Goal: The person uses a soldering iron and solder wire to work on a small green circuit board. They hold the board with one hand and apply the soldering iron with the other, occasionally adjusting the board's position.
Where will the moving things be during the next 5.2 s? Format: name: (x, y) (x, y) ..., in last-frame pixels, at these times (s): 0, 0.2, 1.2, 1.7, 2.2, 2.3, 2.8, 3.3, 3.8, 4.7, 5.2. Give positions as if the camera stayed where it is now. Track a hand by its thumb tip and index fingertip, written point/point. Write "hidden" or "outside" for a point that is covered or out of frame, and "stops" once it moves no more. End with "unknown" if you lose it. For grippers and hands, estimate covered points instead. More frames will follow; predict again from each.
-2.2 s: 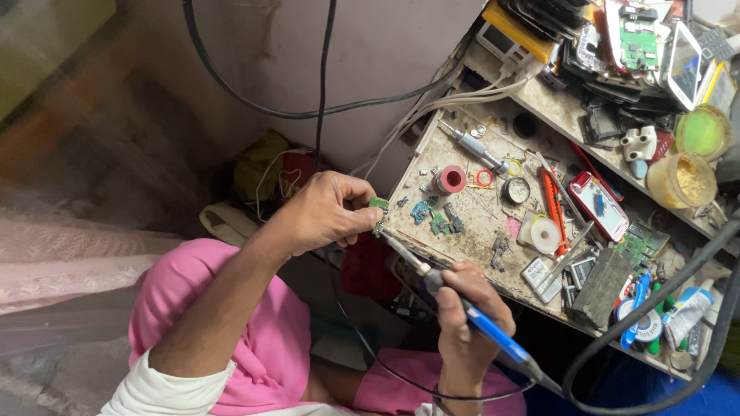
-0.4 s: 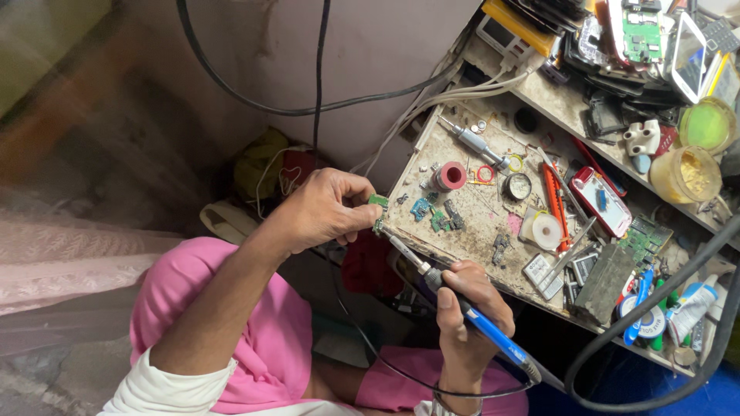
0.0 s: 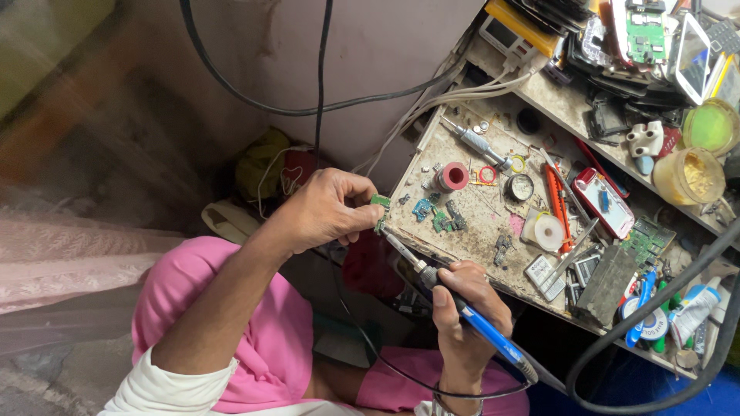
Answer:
small green circuit board: (380, 213) (379, 213) (380, 213) (374, 211) (357, 207) (356, 209) (375, 278) (398, 356) (400, 349) (449, 236) (450, 235)
blue-handled soldering iron: (459, 304) (458, 305) (466, 306) (483, 332) outside outside outside outside outside outside outside
left hand: (382, 210)/(373, 221) (382, 211)/(371, 222) (381, 212)/(371, 223) (377, 224)/(369, 235) (371, 305)/(357, 318) (371, 319)/(356, 334) outside outside outside (567, 327)/(556, 322) (542, 336)/(558, 325)
right hand: (436, 287)/(446, 274) (436, 287)/(445, 274) (447, 292)/(454, 276) (474, 322)/(474, 302) outside outside outside outside outside outside (653, 401)/(666, 393)

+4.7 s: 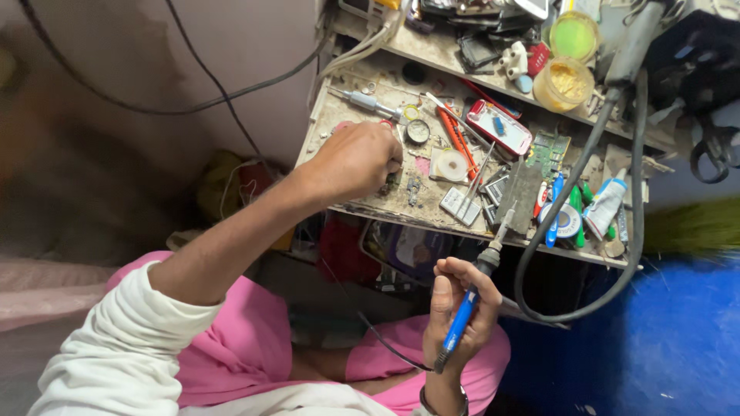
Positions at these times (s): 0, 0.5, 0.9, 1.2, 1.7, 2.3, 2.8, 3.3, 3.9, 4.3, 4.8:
blue-handled soldering iron: (474, 289) (494, 226) (506, 137) (504, 124) (515, 117) (526, 143) (503, 147) (497, 145) (490, 146) (490, 146) (483, 145)
metal tweezers: (476, 181) (476, 181) (485, 161) (486, 160) (504, 156) (501, 215) (448, 210) (436, 216) (432, 218) stops
left hand: (391, 164)/(386, 165) (373, 176)/(378, 161) (392, 240)/(399, 227) (383, 238)/(391, 225) (379, 234)/(385, 222) (386, 215)/(393, 200) (414, 145)/(413, 119) (419, 144)/(418, 120) (413, 147)/(415, 121) (409, 147)/(416, 121) (406, 144)/(412, 118)
right hand: (440, 280)/(470, 268) (478, 208)/(486, 199) (476, 128)/(488, 126) (474, 120)/(488, 113) (486, 112)/(505, 99) (484, 137)/(520, 132) (469, 142)/(491, 142) (463, 142)/(482, 141) (455, 144)/(473, 142) (454, 144)/(472, 142) (447, 144)/(466, 141)

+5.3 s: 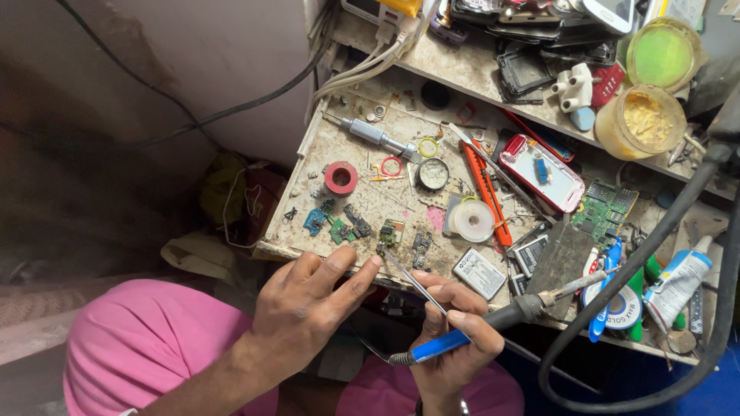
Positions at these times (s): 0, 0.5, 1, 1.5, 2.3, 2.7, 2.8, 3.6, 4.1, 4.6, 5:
left hand: (360, 291)/(375, 258) (345, 289)/(374, 256) (375, 291)/(377, 246) (383, 265)/(393, 204) (385, 266)/(394, 199) (382, 265)/(391, 198) (383, 265)/(390, 197) stops

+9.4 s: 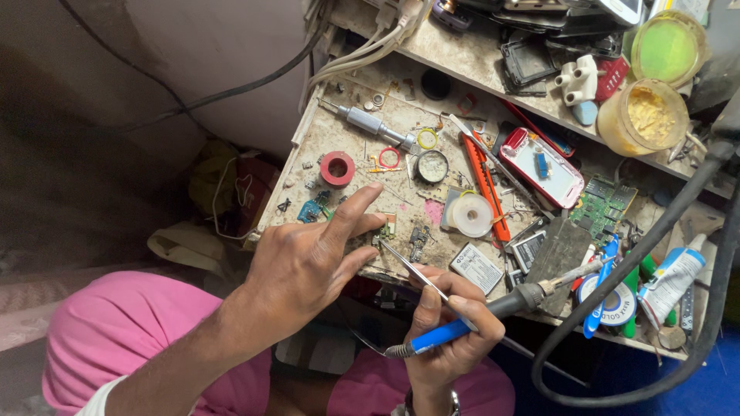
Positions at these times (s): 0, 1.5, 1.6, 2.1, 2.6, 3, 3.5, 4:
blue-handled soldering iron: (483, 315) (488, 320) (488, 316) (494, 305) stops
metal tweezers: (429, 285) (431, 291) (434, 288) (441, 279) stops
left hand: (373, 256)/(374, 181) (368, 259)/(368, 184) (370, 256)/(371, 182) (384, 247)/(387, 173) stops
right hand: (424, 292)/(460, 299) (432, 296)/(468, 304) (433, 293)/(470, 301) (439, 283)/(474, 291) stops

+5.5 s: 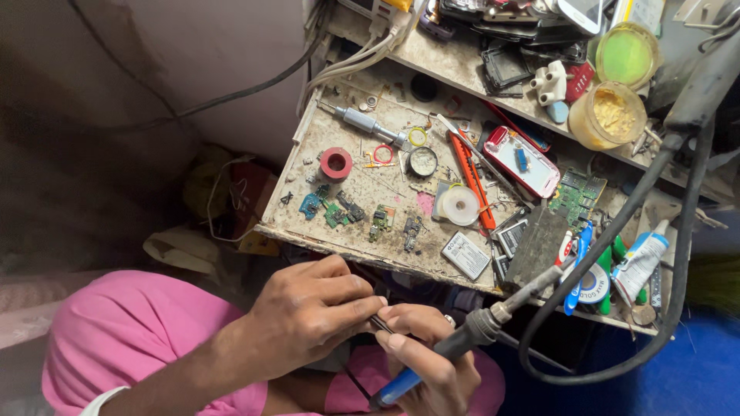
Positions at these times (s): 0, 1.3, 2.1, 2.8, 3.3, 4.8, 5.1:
blue-handled soldering iron: (446, 349) (507, 304) (510, 234) (487, 217) (519, 251) (415, 312) (426, 319)
metal tweezers: (379, 322) (425, 156) (479, 198) (463, 197) (486, 223) (391, 269) (397, 278)
left hand: (368, 325)/(382, 302) (448, 168)/(441, 149) (435, 186)/(455, 125) (426, 182)/(449, 106) (427, 184)/(447, 103) (370, 242)/(371, 226) (375, 260)/(379, 239)
right hand: (376, 336)/(404, 335) (495, 301)/(513, 276) (478, 216)/(496, 211) (457, 202)/(472, 199) (493, 234)/(510, 230) (389, 289)/(396, 290) (397, 297)/(406, 300)

